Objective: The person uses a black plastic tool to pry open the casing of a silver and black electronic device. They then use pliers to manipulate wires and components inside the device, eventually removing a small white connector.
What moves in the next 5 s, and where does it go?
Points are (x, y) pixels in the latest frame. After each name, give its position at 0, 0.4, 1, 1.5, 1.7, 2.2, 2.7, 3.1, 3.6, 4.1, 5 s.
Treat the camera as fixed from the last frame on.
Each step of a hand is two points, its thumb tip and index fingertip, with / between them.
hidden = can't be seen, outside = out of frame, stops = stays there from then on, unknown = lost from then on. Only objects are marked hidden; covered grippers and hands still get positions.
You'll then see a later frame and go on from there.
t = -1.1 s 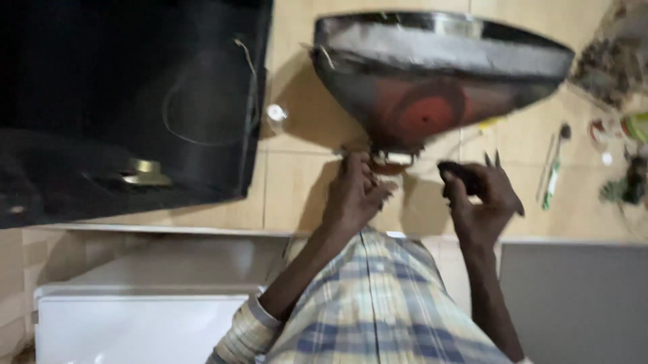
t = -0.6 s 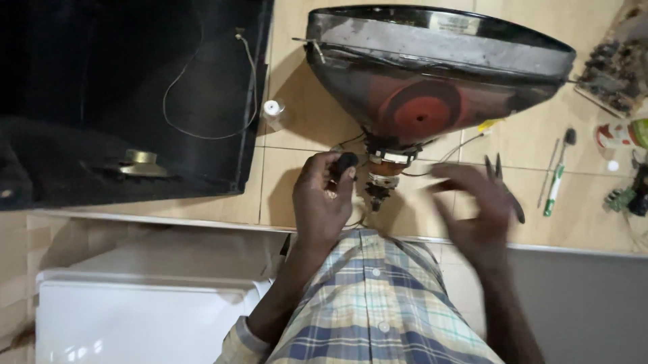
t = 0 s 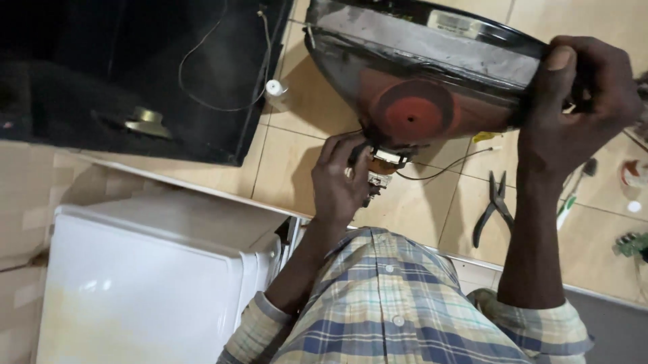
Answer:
small black plastic piece: (357, 156) (359, 159) (361, 165) (340, 151) (363, 148) (351, 145) (353, 137) (353, 138) (353, 134) (340, 131) hidden
left hand: (364, 149)/(366, 139) (366, 161)/(380, 152) (367, 162)/(367, 154) (348, 144)/(346, 140) (370, 153)/(375, 143) (368, 142)/(361, 140) (358, 134)/(355, 130) (360, 131)/(355, 131) (357, 125)/(356, 125) (351, 128)/(339, 123) (388, 168)/(398, 155)
right hand: (566, 48)/(555, 47) (570, 51)/(557, 52) (569, 50)/(556, 51) (571, 46)/(556, 47) (565, 49)/(554, 49) (564, 52)/(553, 51) (563, 50)/(551, 51) (562, 50)/(548, 51) (565, 52)/(550, 52) (570, 53)/(548, 58) (573, 59)/(560, 62)

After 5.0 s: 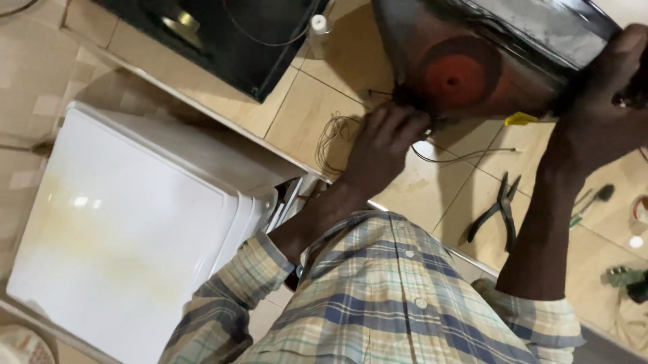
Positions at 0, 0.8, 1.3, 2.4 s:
thin metal rod tool: (581, 199) (581, 199) (571, 213) (473, 132)
left hand: (410, 131)/(425, 118) (407, 133)/(423, 120) (404, 134)/(420, 120) (389, 137)/(411, 120)
right hand: (642, 37)/(623, 46) (545, 225)/(555, 229) (559, 214)/(582, 211) (437, 116)/(437, 122)

